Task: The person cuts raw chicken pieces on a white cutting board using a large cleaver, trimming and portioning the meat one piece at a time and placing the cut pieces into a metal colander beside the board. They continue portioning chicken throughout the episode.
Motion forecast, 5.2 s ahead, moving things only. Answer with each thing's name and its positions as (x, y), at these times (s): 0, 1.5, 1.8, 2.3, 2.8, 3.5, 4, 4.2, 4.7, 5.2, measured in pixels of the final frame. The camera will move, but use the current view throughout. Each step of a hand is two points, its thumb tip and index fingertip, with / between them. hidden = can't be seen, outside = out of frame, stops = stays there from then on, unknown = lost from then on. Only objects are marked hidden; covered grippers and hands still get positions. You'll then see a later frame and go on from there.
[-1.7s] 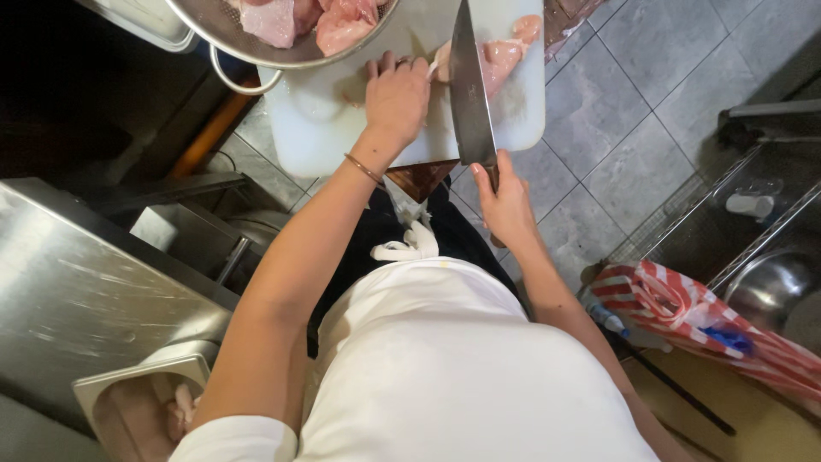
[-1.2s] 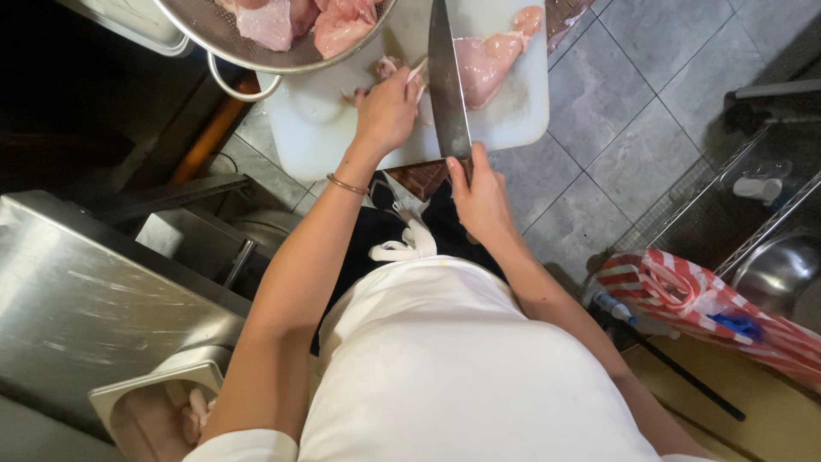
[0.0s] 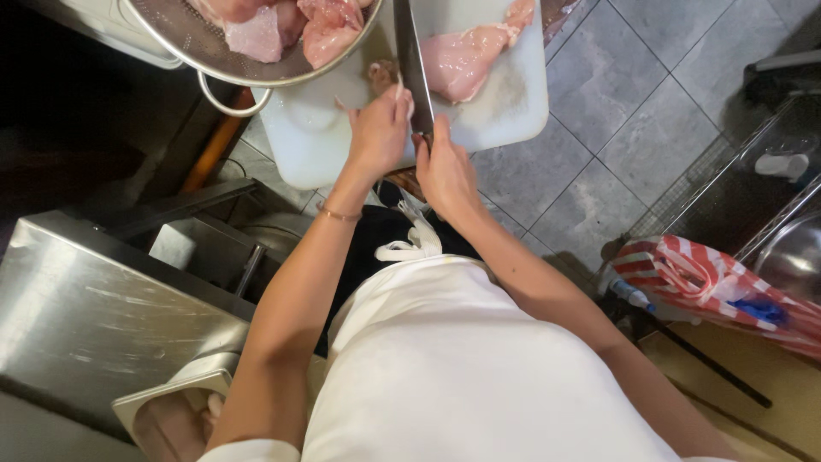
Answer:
large cleaver with wooden handle: (413, 77) (619, 100) (614, 111) (617, 104) (609, 101) (582, 92) (574, 91) (575, 97) (572, 44) (549, 71)
large raw chicken fillet: (459, 62) (459, 62) (441, 61) (467, 69) (427, 73) (382, 78) (364, 110) (368, 110) (380, 99) (380, 86)
narrow raw chicken strip: (518, 15) (518, 15) (516, 20) (513, 28) (515, 22) (444, 59) (457, 58) (462, 38) (476, 88) (456, 90)
left hand: (408, 95)/(412, 106) outside (498, 45)/(506, 30) (482, 10)/outside (460, 70)/(453, 36) (385, 75)/(366, 61) (424, 66)/(425, 50) (448, 48)/(434, 49) (432, 94)/(410, 56) (382, 95)/(365, 76)
right hand: (418, 137)/(434, 123) (605, 146)/(594, 149) (600, 152)/(592, 158) (606, 143)/(597, 149) (598, 142)/(589, 148) (575, 137)/(568, 142) (569, 136)/(562, 137) (570, 141)/(561, 144) (560, 85)/(545, 86) (541, 127)/(538, 119)

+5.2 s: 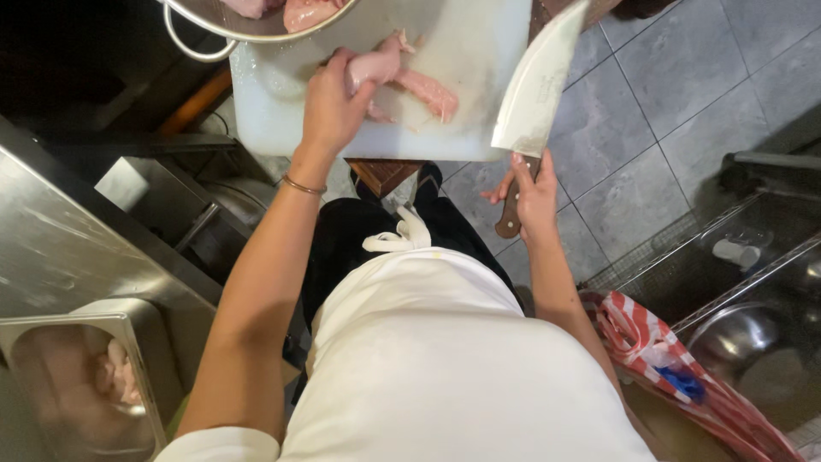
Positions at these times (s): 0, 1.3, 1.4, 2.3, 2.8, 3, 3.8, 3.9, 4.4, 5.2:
large cleaver with wooden handle: (534, 103) (421, 103) (417, 102) (425, 59) (423, 50) (421, 47) (499, 72) (533, 87) (595, 140) (562, 128)
large raw chicken fillet: (368, 73) (380, 60) (378, 57) (384, 64) (378, 76) (378, 78) (349, 50) (327, 70) stops
narrow raw chicken strip: (428, 92) (437, 88) (437, 88) (437, 88) (437, 88) (437, 88) (437, 88) (437, 88) (467, 100) (476, 55)
left hand: (369, 83)/(358, 61) (388, 78)/(396, 51) (386, 75)/(395, 55) (384, 77)/(386, 56) (380, 85)/(378, 66) (376, 87)/(375, 67) (363, 87)/(370, 59) (382, 94)/(390, 69) (455, 96)/(449, 92) (469, 131)/(479, 79)
right hand: (514, 154)/(515, 146) (407, 164)/(416, 162) (401, 159)/(411, 160) (395, 113)/(415, 115) (398, 101)/(417, 96) (398, 100)/(421, 90) (472, 119)/(486, 104) (496, 129)/(506, 123) (554, 186)/(558, 189) (534, 181)/(538, 182)

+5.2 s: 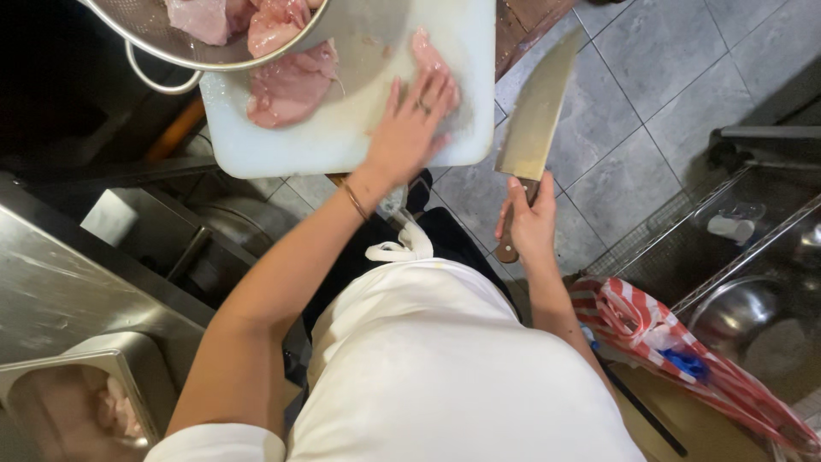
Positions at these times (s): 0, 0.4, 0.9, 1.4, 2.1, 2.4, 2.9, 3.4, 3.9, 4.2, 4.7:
large cleaver with wooden handle: (535, 123) (493, 111) (449, 84) (451, 86) (453, 96) (452, 88) (460, 89) (508, 92) (497, 97) (511, 98) (522, 103)
narrow raw chicken strip: (434, 64) (433, 73) (422, 66) (434, 63) (440, 64) (456, 63) (468, 57) (477, 55) (449, 54) (446, 66) (488, 83)
left hand: (444, 135)/(448, 83) (442, 112)/(440, 85) (436, 93)/(428, 65) (437, 95)/(431, 69) (428, 71)/(428, 53) (433, 82)/(435, 71) (440, 84)/(441, 71) (456, 101)/(457, 61) (448, 102)/(441, 49) (442, 74)/(423, 47) (467, 81)/(457, 82)
right hand: (513, 178)/(517, 179) (491, 173)/(497, 170) (464, 155)/(479, 142) (459, 164)/(475, 154) (454, 166)/(471, 159) (448, 168)/(465, 163) (453, 171)/(471, 166) (501, 171)/(516, 160) (501, 168)/(514, 164) (509, 165)/(521, 167) (518, 172)/(525, 176)

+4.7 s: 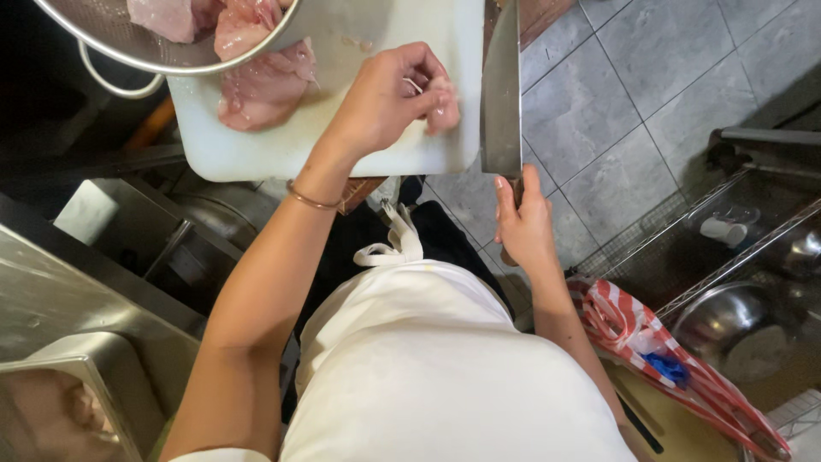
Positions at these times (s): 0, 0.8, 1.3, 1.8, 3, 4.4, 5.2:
large cleaver with wooden handle: (502, 109) (422, 128) (420, 129) (420, 125) (522, 76) (456, 103) (479, 105)
narrow raw chicken strip: (441, 105) (406, 91) (410, 99) (409, 101) (413, 88) stops
left hand: (442, 87)/(432, 87) (403, 115)/(404, 96) (407, 120)/(415, 82) (402, 123)/(408, 98) (405, 102)/(412, 74) (407, 96)/(414, 65) (428, 58)/(416, 49)
right hand: (496, 180)/(504, 184) (417, 199)/(433, 197) (404, 200)/(422, 200) (404, 202)/(421, 202) (503, 111)/(491, 113) (431, 147)/(433, 147) (450, 160)/(452, 155)

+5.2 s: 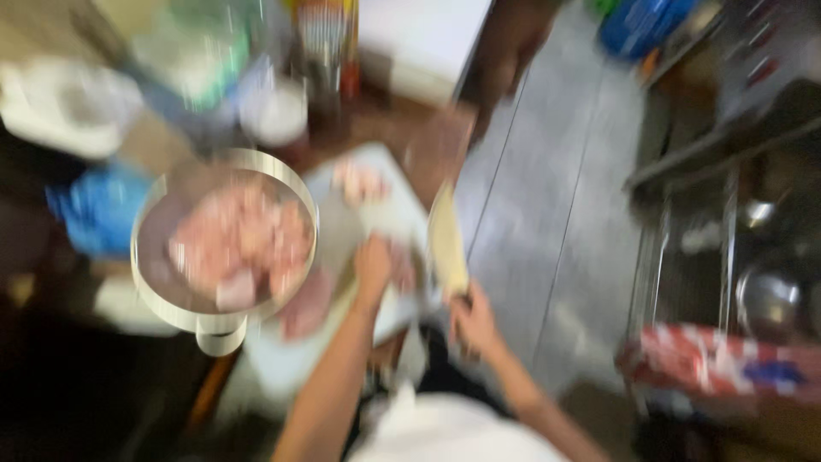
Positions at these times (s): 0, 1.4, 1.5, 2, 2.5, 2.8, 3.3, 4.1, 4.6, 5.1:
large cleaver with wooden handle: (448, 252) (430, 270) (418, 270) (404, 268) (437, 256) (445, 247) (444, 254) (420, 276) (411, 275) (409, 271)
narrow raw chicken strip: (400, 266) (397, 266) (389, 264) (384, 264) (399, 268) (385, 242) (393, 266) stops
left hand: (399, 244)/(389, 244) (393, 282)/(389, 266) (402, 285)/(393, 271) (396, 279)/(384, 266) (389, 258)/(377, 249) (392, 244)/(387, 242) (404, 286)/(386, 260) (384, 261)/(376, 248) (391, 274)/(389, 263) (390, 279)/(390, 270)
right hand: (450, 296)/(450, 293) (456, 316)/(466, 310) (451, 315)/(458, 303) (441, 312)/(449, 300) (463, 299)/(473, 295) (471, 292)/(482, 293) (471, 297)/(480, 297) (446, 318)/(454, 309) (438, 319)/(449, 307) (437, 323)/(449, 313)

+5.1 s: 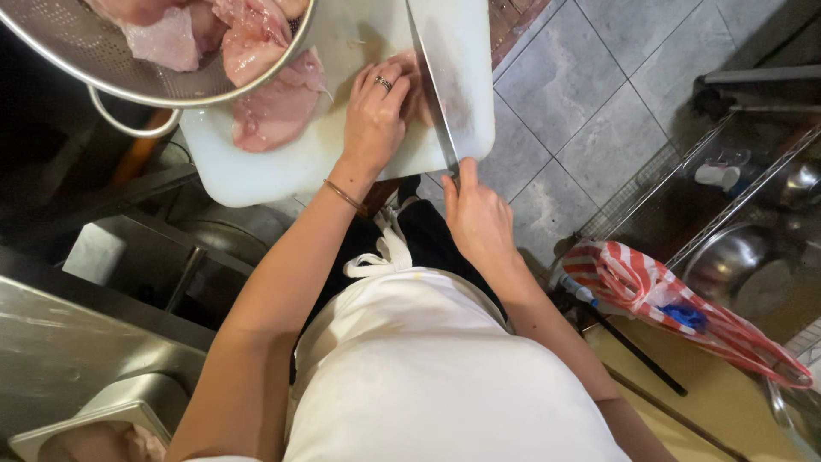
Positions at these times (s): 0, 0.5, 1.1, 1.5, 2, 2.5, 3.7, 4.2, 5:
large cleaver with wooden handle: (436, 96) (419, 57) (439, 98) (426, 67) (522, 63) (536, 80) (507, 96) (499, 97) (515, 104)
large raw chicken fillet: (277, 105) (277, 105) (277, 105) (277, 105) (277, 105) (277, 105) (266, 91) (347, 109) (424, 81)
narrow raw chicken strip: (413, 83) (407, 80) (409, 66) (406, 96) (421, 63) (457, 30) outside stops
left hand: (405, 94)/(410, 81) (409, 93)/(408, 78) (412, 83)/(400, 58) (410, 97)/(396, 85) (422, 60)/(406, 27) (454, 11)/(435, 3) (277, 88)/(238, 80) (340, 73)/(315, 47) (428, 31)/(405, 14)
right hand: (444, 179)/(463, 172) (431, 125)/(447, 104) (450, 170)/(466, 163) (442, 144)/(459, 133) (512, 144)/(521, 149) (526, 156)/(533, 163) (503, 162)/(506, 166) (499, 165)/(503, 170) (509, 168)/(512, 173)

